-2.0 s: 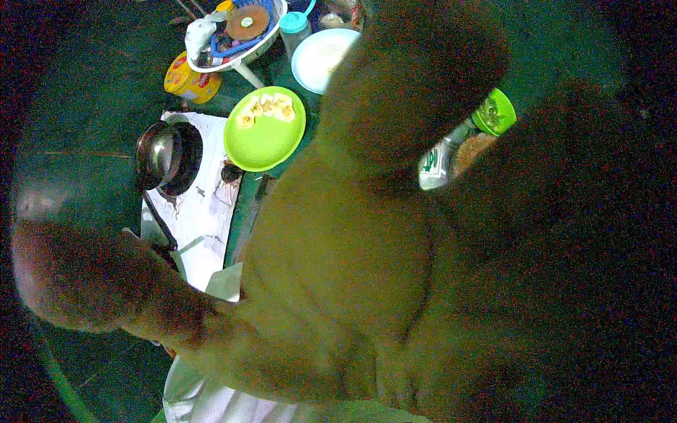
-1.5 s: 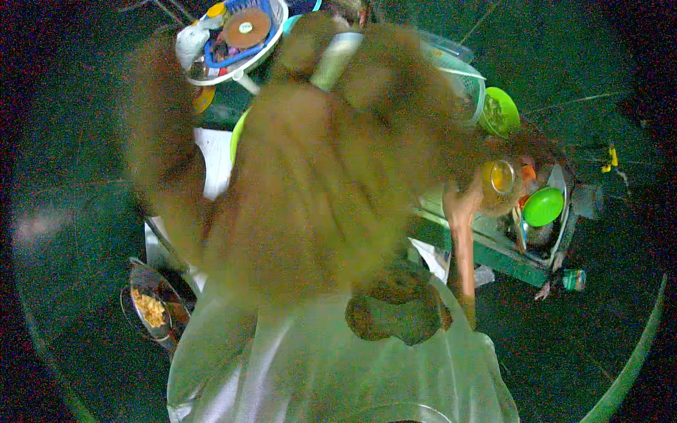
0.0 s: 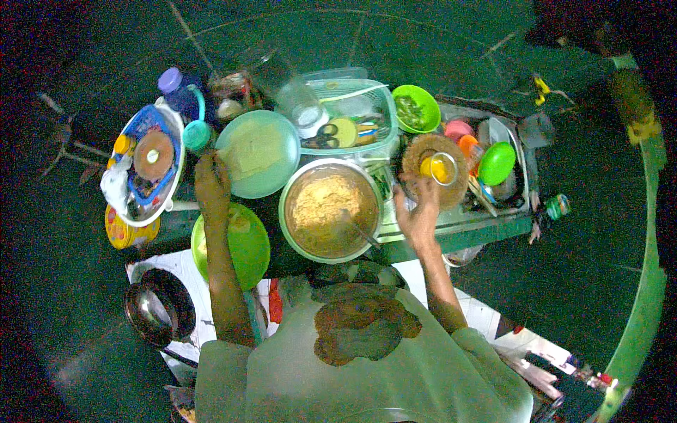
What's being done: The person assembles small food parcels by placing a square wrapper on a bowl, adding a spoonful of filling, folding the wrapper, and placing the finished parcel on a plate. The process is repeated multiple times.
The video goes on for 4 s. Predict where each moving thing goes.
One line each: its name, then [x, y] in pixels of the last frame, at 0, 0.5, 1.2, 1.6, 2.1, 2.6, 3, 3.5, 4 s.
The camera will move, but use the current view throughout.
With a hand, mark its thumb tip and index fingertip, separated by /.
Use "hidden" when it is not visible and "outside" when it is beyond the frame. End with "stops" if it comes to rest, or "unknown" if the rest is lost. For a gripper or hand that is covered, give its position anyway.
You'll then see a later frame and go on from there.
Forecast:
square wonton wrapper: hidden [268, 171] [410, 182] [410, 188] [392, 187] [400, 185] [414, 190] [403, 188] [392, 188]
left hand: [219, 159]/[214, 151] [280, 166]/[272, 157] [408, 183]/[407, 169] [409, 190]/[412, 174] [385, 189]/[387, 176] [393, 206]/[396, 176] [400, 210]/[405, 176] [381, 192]/[397, 168] [378, 191]/[384, 172]
right hand: [398, 191]/[406, 179] [439, 170]/[455, 163] [463, 213]/[450, 175] [415, 213]/[429, 183] [446, 175]/[447, 174] [474, 177]/[475, 155] [441, 223]/[413, 185] [445, 238]/[411, 206] [431, 242]/[415, 208]

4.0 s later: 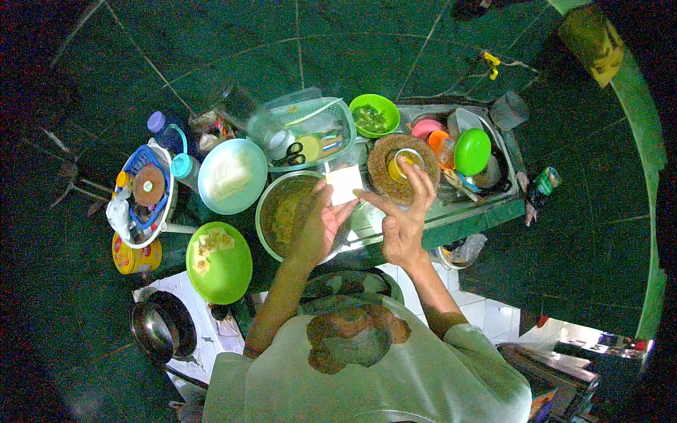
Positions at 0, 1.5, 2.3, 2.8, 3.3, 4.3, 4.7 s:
square wonton wrapper: [345, 184] [346, 183] [314, 204] [307, 213] [295, 216] [245, 232] [254, 231]
metal spoon: [342, 238] [342, 238] [342, 238] [342, 238] [342, 238] [334, 213] [318, 200]
left hand: [329, 187]/[338, 172] [335, 196]/[339, 179] [304, 220]/[306, 198] [290, 217]/[301, 196] [277, 222]/[288, 207] [232, 239]/[238, 222] [245, 239]/[249, 225]
right hand: [377, 220]/[362, 194] [380, 218]/[363, 189] [326, 239]/[318, 207] [326, 229]/[310, 209] [330, 234]/[321, 202] [336, 210]/[331, 196] [318, 199]/[313, 188]

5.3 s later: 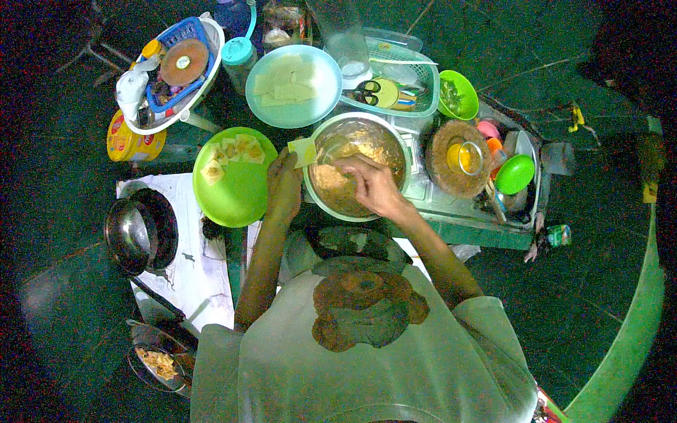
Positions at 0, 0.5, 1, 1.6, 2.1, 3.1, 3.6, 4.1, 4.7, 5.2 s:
square wonton wrapper: [303, 152] [303, 153] [305, 153] [306, 152] [303, 153] [302, 154] [292, 149] [362, 148] [373, 146] [353, 133]
metal spoon: [343, 163] [380, 170] [384, 171] [372, 182] [363, 192] [364, 188] [370, 181] [438, 161] [432, 189] [454, 167]
left hand: [293, 153]/[300, 145] [293, 154]/[302, 147] [294, 155]/[302, 146] [297, 155]/[306, 146] [301, 159]/[303, 147] [292, 156]/[301, 143] [285, 153]/[291, 145] [342, 141]/[355, 132] [368, 172]/[375, 136] [355, 158]/[354, 115]
right hand: [358, 168]/[346, 161] [389, 187]/[385, 170] [387, 185]/[385, 168] [385, 189]/[377, 183] [376, 196]/[365, 191] [375, 190]/[369, 184] [399, 168]/[388, 169] [481, 178]/[469, 167] [453, 212]/[442, 206] [494, 188]/[479, 179]

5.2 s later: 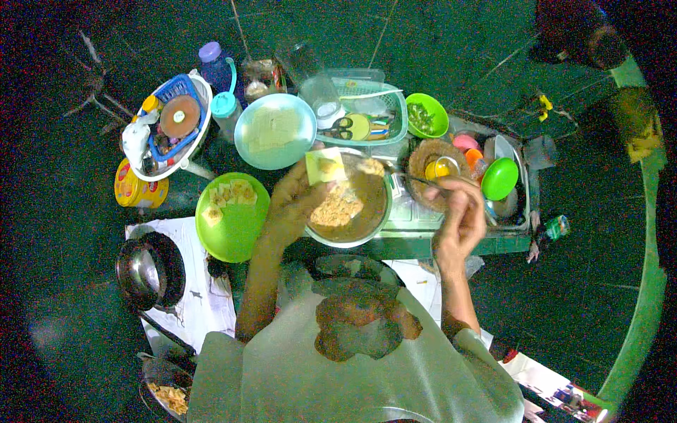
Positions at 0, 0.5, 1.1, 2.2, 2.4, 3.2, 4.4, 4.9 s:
square wonton wrapper: [325, 166] [324, 175] [356, 189] [369, 199] [369, 198] [371, 195] [349, 208] [312, 214]
metal spoon: [410, 178] [351, 234] [352, 241] stops
left hand: [328, 188]/[325, 151] [330, 196]/[321, 157] [354, 204]/[358, 167] [356, 219]/[363, 166] [355, 217]/[363, 174] [347, 202]/[344, 191] [335, 209]/[336, 200] [303, 219]/[304, 207]
right hand: [458, 190]/[443, 185] [356, 253]/[351, 234] [371, 216]/[381, 181] [370, 215]/[380, 188] [371, 216]/[380, 186] [375, 209]/[380, 191] [357, 214]/[355, 200] [329, 210]/[324, 196]

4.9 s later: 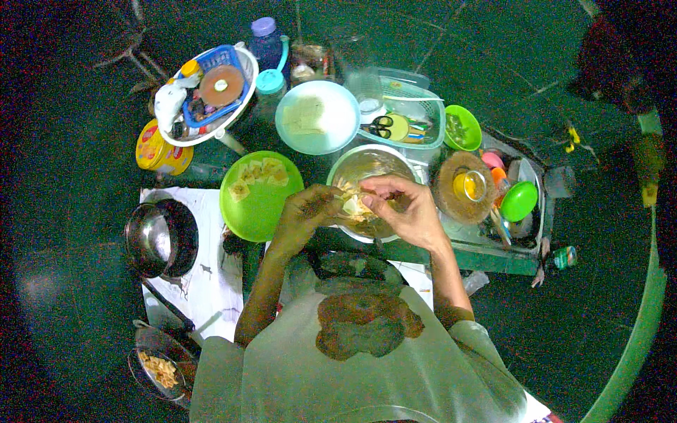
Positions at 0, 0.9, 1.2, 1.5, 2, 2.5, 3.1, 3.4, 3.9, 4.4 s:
square wonton wrapper: [353, 203] [281, 194] [279, 192] [275, 199] [258, 193] [254, 184] stops
square wonton wrapper: hidden hidden hidden hidden hidden hidden [309, 107] [302, 102] [353, 184] [409, 180]
left hand: [337, 207]/[339, 196] [293, 213]/[287, 196] [293, 208]/[287, 193] [284, 215]/[280, 204] [262, 201]/[258, 195] [252, 202]/[247, 193] [243, 198]/[238, 191] [266, 182]/[262, 169] [349, 181]/[353, 172] [404, 191]/[407, 174]
right hand: [366, 202]/[363, 188] [300, 201]/[296, 189] [294, 200]/[292, 188] [293, 207]/[287, 192] [283, 200]/[274, 180] [284, 198]/[277, 182] [302, 123]/[304, 106] [309, 103]/[306, 100] [409, 189]/[413, 174] [460, 185]/[472, 190]

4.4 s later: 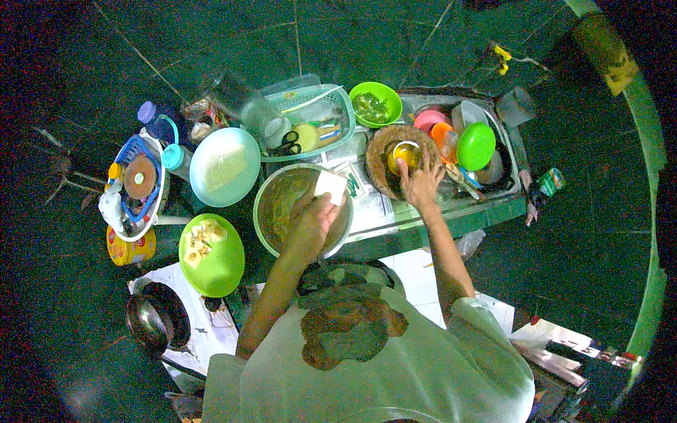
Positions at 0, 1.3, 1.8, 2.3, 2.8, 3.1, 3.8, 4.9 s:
square wonton wrapper: [331, 187] [367, 183] [345, 175] [346, 171] [353, 174] [347, 180] [341, 187] [345, 178]
left hand: [329, 201]/[328, 182] [361, 198]/[371, 170] [341, 191]/[348, 162] [330, 175]/[347, 156] [331, 175]/[352, 163] [326, 176]/[346, 161] [318, 180]/[338, 165] [330, 182]/[342, 170]
right hand: [399, 163]/[418, 159] [368, 207]/[360, 176] [411, 158]/[423, 148] [415, 182]/[404, 149] [359, 213]/[345, 189] [372, 206]/[364, 181] [354, 230]/[346, 200] [374, 214]/[361, 184]

